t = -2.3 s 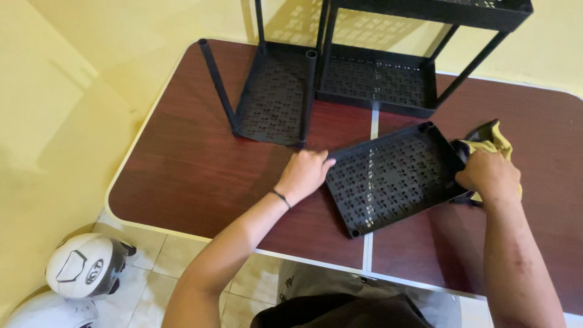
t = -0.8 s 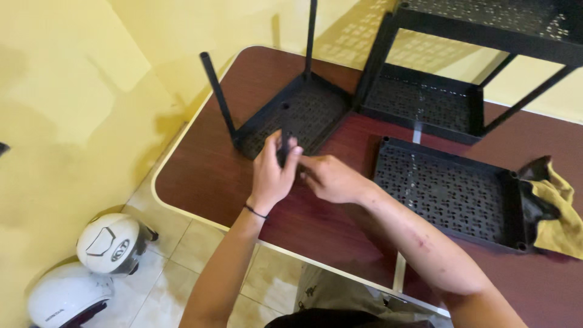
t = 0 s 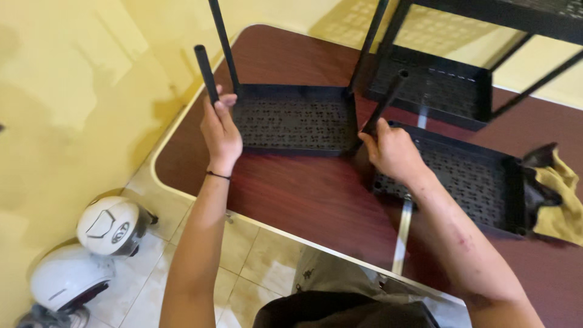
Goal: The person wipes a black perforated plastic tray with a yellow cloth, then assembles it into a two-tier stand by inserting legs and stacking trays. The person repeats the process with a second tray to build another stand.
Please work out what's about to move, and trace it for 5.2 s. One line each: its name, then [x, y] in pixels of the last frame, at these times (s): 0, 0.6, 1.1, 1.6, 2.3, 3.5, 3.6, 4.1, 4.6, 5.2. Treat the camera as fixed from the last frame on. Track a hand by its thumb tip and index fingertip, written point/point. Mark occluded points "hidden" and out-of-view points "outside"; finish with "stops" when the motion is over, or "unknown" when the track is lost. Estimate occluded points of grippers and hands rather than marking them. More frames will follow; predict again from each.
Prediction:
black perforated tray: [451, 179] [451, 179] [475, 188] [478, 189] outside [435, 40] [455, 37] outside outside outside
black tray with four legs: [293, 121] [339, 135] [355, 143] [355, 143] [355, 143] [355, 143] [355, 143] [430, 161] stops
left hand: [217, 102]/[220, 88] [258, 99]/[258, 81] [388, 187]/[374, 180] [404, 215]/[384, 195] [407, 77]/[389, 30] [299, 68]/[271, 36] [304, 69]/[277, 34] [371, 97]/[349, 64] [371, 105]/[353, 72] [375, 117]/[345, 79]
right hand: [362, 136]/[372, 130] [395, 166]/[409, 160] [528, 177]/[551, 176] [527, 212]/[538, 199] outside [478, 134]/[515, 116] [491, 139]/[533, 116] outside [577, 172]/outside [543, 160]/outside

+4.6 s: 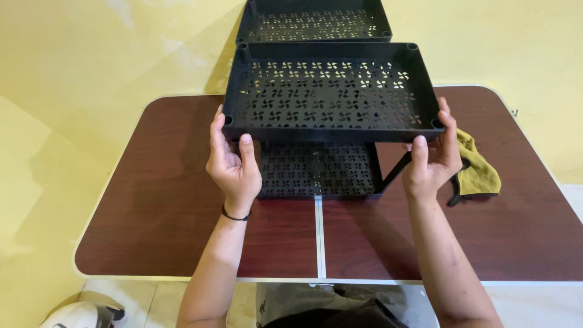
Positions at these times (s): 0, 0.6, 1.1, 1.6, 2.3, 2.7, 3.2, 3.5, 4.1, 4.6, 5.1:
black perforated tray: [330, 93] [318, 90] [322, 87] [317, 91] [309, 96] [306, 92] [327, 88] [354, 99] [340, 91] [339, 90] [347, 94]
black tray with four legs: [317, 168] [313, 166] [319, 165] [323, 168] [319, 175] [317, 172] [320, 174] [337, 182] [318, 174] [312, 168] [311, 168]
left hand: [247, 134]/[221, 112] [251, 143]/[215, 119] [246, 140]/[217, 120] [288, 128]/[274, 105] [443, 103]/[415, 111] [441, 105]/[415, 110] [332, 124]/[316, 96] [305, 188]/[291, 111] [325, 183]/[323, 171] [303, 191]/[321, 187] [312, 193]/[321, 194]
right hand: [419, 136]/[439, 113] [390, 136]/[427, 99] [408, 129]/[430, 111] [383, 141]/[432, 107] [386, 130]/[419, 121] [382, 128]/[418, 123] [408, 107]/[435, 93] [430, 87]/[462, 67] [330, 150]/[310, 133] [301, 148]/[305, 145] [310, 152]/[312, 157]

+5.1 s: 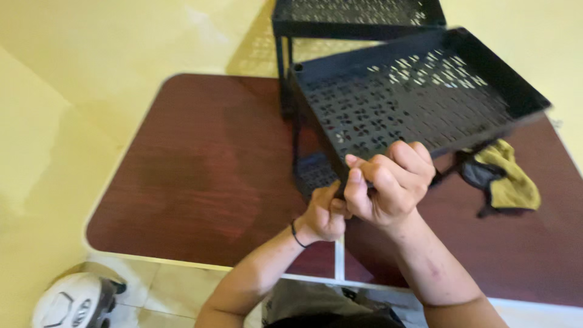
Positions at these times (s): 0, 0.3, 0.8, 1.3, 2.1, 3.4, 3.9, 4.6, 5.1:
black perforated tray: [414, 100] [420, 101] [446, 118] [528, 127] [535, 128] [519, 123] [532, 127] [513, 139] [530, 115]
black tray with four legs: [346, 173] [352, 171] [375, 210] [432, 217] [431, 205] [433, 205] [438, 207] [424, 212] [430, 194]
left hand: [344, 200]/[350, 199] [347, 199]/[355, 201] [329, 131]/[302, 91] [426, 175]/[424, 123] [425, 184]/[429, 137] [406, 182]/[404, 201] [411, 187]/[414, 200] [366, 118]/[340, 76] [386, 122]/[368, 73]
right hand: [355, 161]/[357, 166] [353, 166]/[357, 166] [390, 191]/[420, 186] [574, 219]/[578, 201] [467, 173]/[446, 160] [399, 172]/[410, 174] [383, 170]/[409, 174] [475, 225]/[484, 205] [580, 219]/outside

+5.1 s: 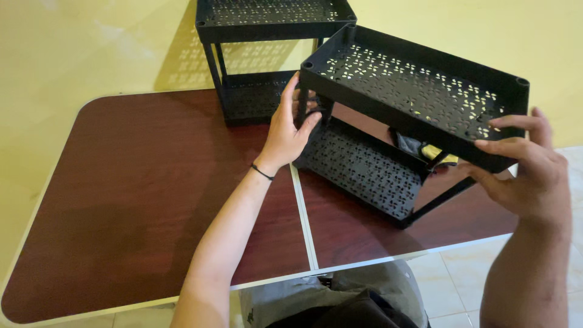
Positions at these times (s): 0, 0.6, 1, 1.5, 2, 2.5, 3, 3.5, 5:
black perforated tray: [419, 93] [429, 95] [407, 94] [396, 95] [402, 95] [399, 101] [455, 116] [473, 127] [419, 76]
black tray with four legs: [363, 169] [372, 171] [368, 163] [376, 154] [374, 153] [377, 160] [407, 180] [405, 196] [383, 167]
left hand: [319, 114]/[296, 72] [345, 144]/[332, 102] [338, 127]/[328, 123] [315, 145]/[315, 140] [333, 144]/[319, 134] [331, 130]/[313, 139] [387, 110]/[376, 94] [431, 121]/[409, 123] [384, 122]/[389, 92]
right hand: [466, 168]/[485, 149] [512, 153]/[544, 121] [475, 158]/[509, 127] [466, 143]/[494, 130] [449, 152]/[505, 136] [438, 156]/[499, 139] [477, 211]/[512, 203] [431, 210]/[488, 183] [438, 150]/[486, 122]

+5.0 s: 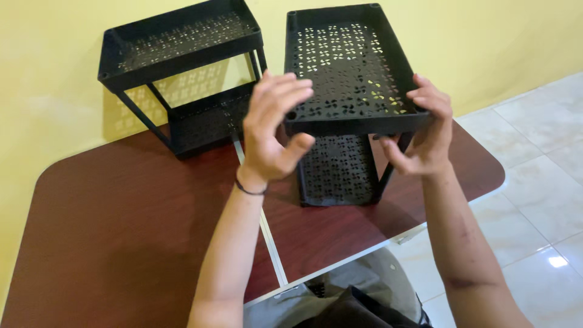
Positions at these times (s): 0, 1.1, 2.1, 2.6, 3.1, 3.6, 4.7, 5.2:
black tray with four legs: [337, 166] [338, 151] [328, 149] [328, 155] [334, 150] [335, 148] [335, 153] [333, 153]
left hand: [304, 135]/[310, 98] [319, 112]/[304, 128] [294, 144]/[311, 116] [309, 127]/[309, 117] [312, 137]/[311, 119] [323, 152]/[305, 116] [336, 139]/[301, 125] [335, 132]/[301, 122]
right hand: [387, 136]/[420, 101] [393, 121]/[423, 102] [403, 114]/[414, 109] [405, 116]/[418, 112] [407, 111]/[412, 107] [392, 124]/[414, 111] [387, 130]/[406, 117] [387, 125]/[408, 109]

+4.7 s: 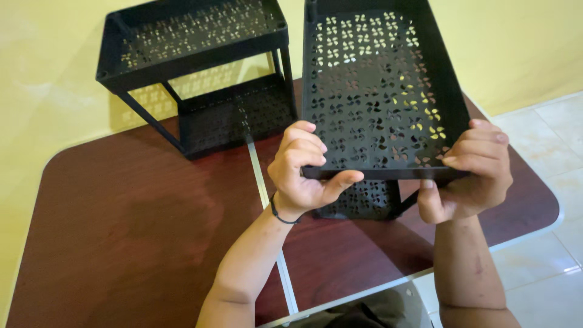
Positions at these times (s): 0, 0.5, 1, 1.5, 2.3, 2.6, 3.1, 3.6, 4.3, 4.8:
black perforated tray: [375, 89] [376, 90] [380, 86] [358, 84] [363, 69] [368, 89] [356, 109] [276, 134] [274, 119] [276, 111]
black tray with four legs: [360, 195] [357, 195] [354, 186] [339, 182] [355, 188] [345, 208] [345, 207] [311, 224] [307, 199] [311, 195]
left hand: [363, 180]/[320, 159] [361, 170]/[320, 156] [338, 162]/[295, 122] [294, 140]/[264, 110] [389, 137]/[367, 139] [365, 145]/[347, 156] [257, 105]/[254, 105] [367, 134]/[340, 109] [339, 139]/[336, 116] [340, 134]/[339, 110]
right hand: [428, 172]/[455, 159] [428, 166]/[458, 150] [426, 159]/[458, 137] [385, 179]/[425, 125] [403, 146]/[417, 140] [389, 189]/[398, 161] [461, 98]/[471, 83] [374, 185]/[394, 147] [373, 163]/[389, 144] [373, 149]/[406, 144]

